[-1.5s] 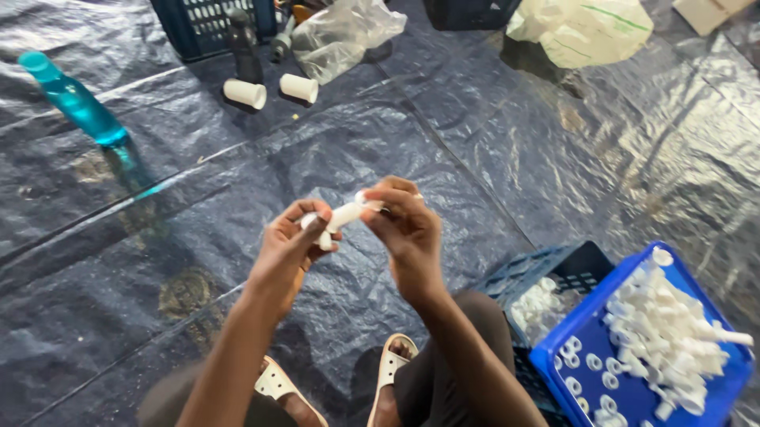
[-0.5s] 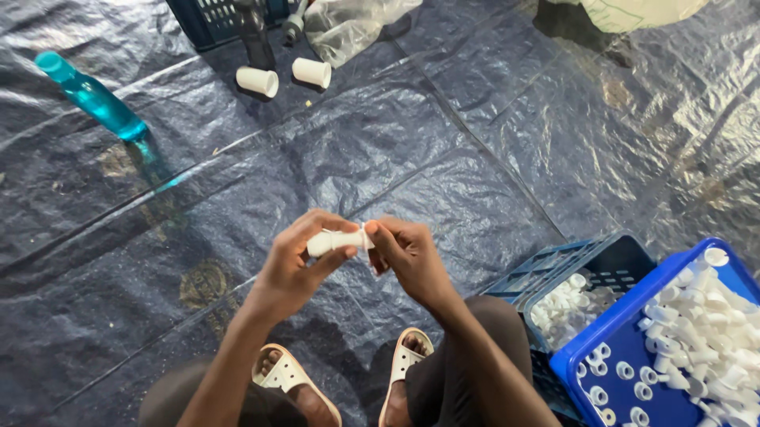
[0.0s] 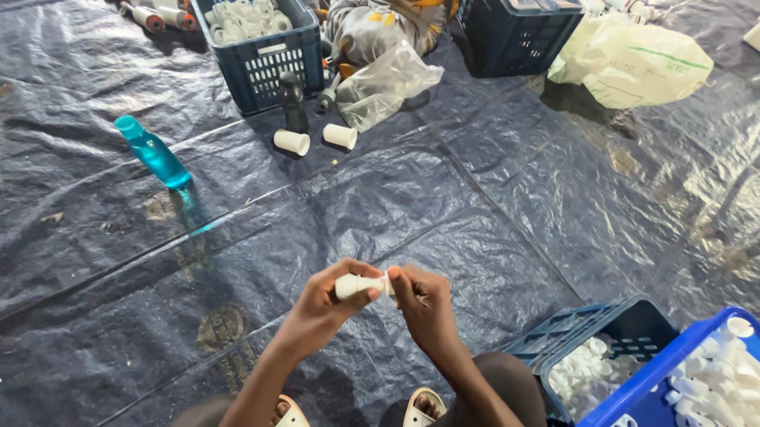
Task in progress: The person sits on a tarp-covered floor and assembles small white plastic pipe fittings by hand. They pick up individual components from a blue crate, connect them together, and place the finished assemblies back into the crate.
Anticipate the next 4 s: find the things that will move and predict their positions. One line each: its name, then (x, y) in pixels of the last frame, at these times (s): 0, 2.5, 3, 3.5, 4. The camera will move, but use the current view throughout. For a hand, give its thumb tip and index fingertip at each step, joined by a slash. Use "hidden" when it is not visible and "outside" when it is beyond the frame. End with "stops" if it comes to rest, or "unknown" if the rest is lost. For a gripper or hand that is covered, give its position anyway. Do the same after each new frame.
white plastic tap fitting: (359, 285) hidden (339, 286) (340, 291) (349, 306)
white plastic ring nut: (388, 283) hidden (372, 281) (371, 288) (373, 313)

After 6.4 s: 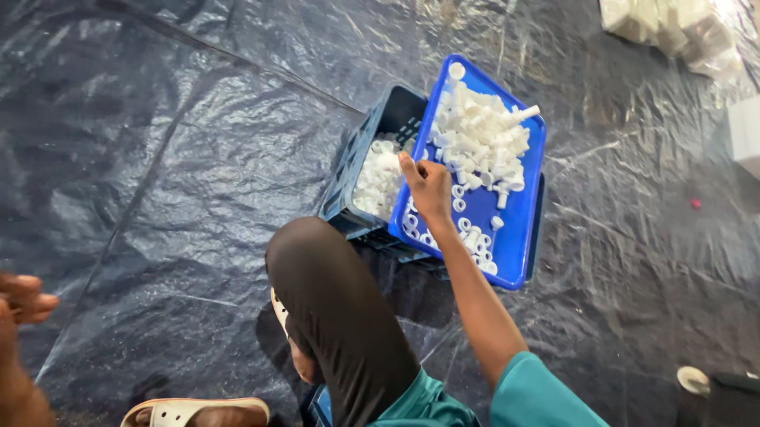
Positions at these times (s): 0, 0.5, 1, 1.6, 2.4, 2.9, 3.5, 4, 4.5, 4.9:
white plastic tap fitting: hidden hidden hidden hidden hidden hidden hidden hidden (171, 295) (114, 288)
white plastic ring nut: hidden hidden hidden hidden hidden hidden hidden (425, 179) (72, 266) outside
right hand: (400, 154)/(417, 185) (412, 189)/(412, 178) (424, 166)/(442, 145) (426, 181)/(419, 167) (419, 196)/(412, 182) (408, 206)/(404, 184) (395, 216)/(399, 195) (411, 177)/(418, 164) (101, 265)/(100, 270) (76, 239)/(62, 266)

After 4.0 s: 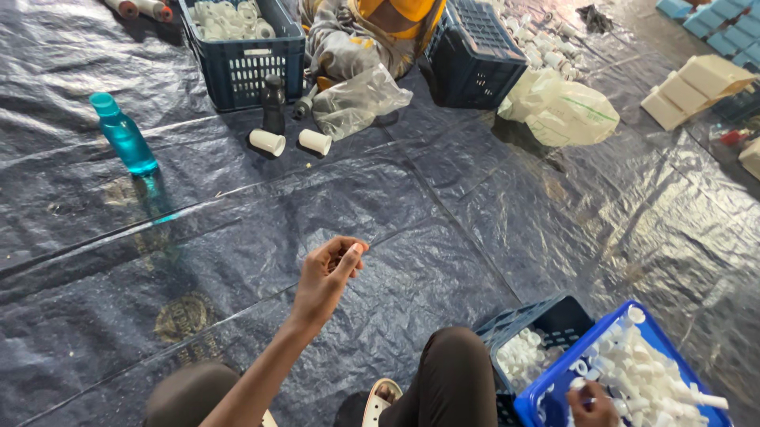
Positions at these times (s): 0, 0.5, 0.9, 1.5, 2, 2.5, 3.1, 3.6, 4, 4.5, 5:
white plastic tap fitting: hidden (406, 314) (364, 294) (376, 259) (350, 262) (334, 266) (353, 270) (373, 275) (370, 275) (368, 277) (351, 264)
white plastic ring nut: (577, 384) (384, 269) (330, 257) (353, 259) (330, 253) (321, 265) (339, 257) (364, 256) (353, 261) (354, 258) (335, 246)
left hand: (359, 249)/(368, 249) (385, 274)/(388, 244) (343, 254)/(347, 251) (353, 257)/(359, 251) (325, 241)/(336, 251) (322, 246)/(328, 265) (331, 245)/(351, 247) (355, 258)/(353, 246) (363, 265)/(365, 250) (340, 250)/(358, 253) (326, 241)/(337, 243)
right hand: (564, 373)/(574, 367) (397, 276)/(387, 279) (372, 260)/(355, 267) (374, 263)/(374, 243) (346, 276)/(352, 252) (340, 284)/(337, 262) (353, 271)/(341, 268) (375, 266)/(358, 273) (361, 272)/(353, 278) (355, 284)/(373, 252) (370, 263)/(355, 284)

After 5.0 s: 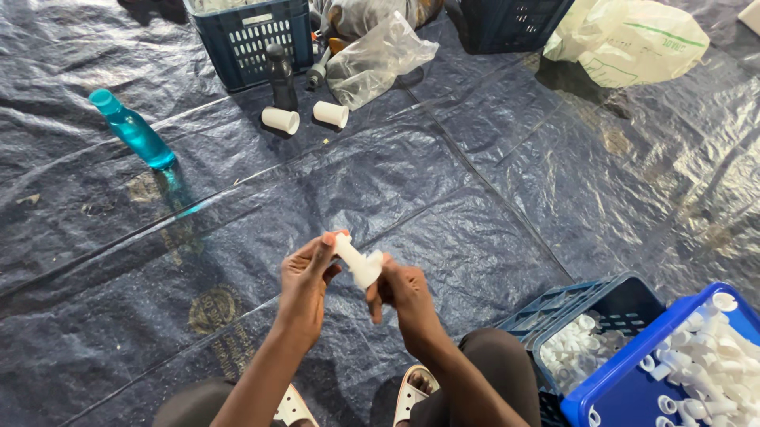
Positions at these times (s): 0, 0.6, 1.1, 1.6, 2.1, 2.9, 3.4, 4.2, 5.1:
white plastic tap fitting: (360, 263) (355, 256) (359, 270) (345, 298) (333, 292) (329, 281) (348, 294) (468, 270) hidden
white plastic ring nut: (340, 243) (337, 241) hidden hidden hidden hidden hidden (455, 248) hidden
left hand: (326, 240)/(343, 238) (329, 238)/(339, 236) (345, 247)/(353, 236) (337, 250)/(337, 225) (325, 247)/(324, 232) (319, 244)/(319, 239) (334, 251)/(342, 257) (319, 246)/(334, 226) unknown
right hand: (381, 261)/(366, 285) (371, 266)/(370, 256) (362, 273)/(365, 260) (359, 271)/(356, 296) (353, 279)/(338, 315) (337, 302)/(344, 276) (368, 276)/(349, 326) (490, 286)/(463, 301) (606, 396)/(619, 379)

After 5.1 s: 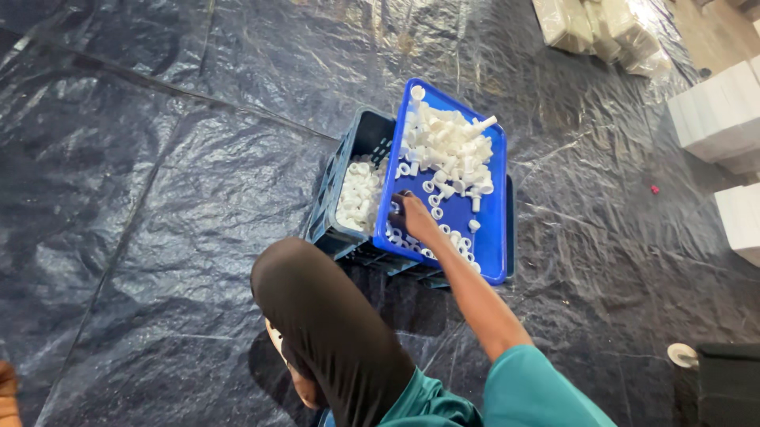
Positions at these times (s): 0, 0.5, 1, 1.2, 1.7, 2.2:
white plastic tap fitting: hidden hidden (349, 187) (180, 283) (25, 300) (73, 289)
right hand: (384, 211)/(385, 192) (419, 171)/(412, 136) (380, 198)/(364, 182) (212, 277)/(183, 276) (100, 276)/(79, 260) (124, 259)/(104, 243)

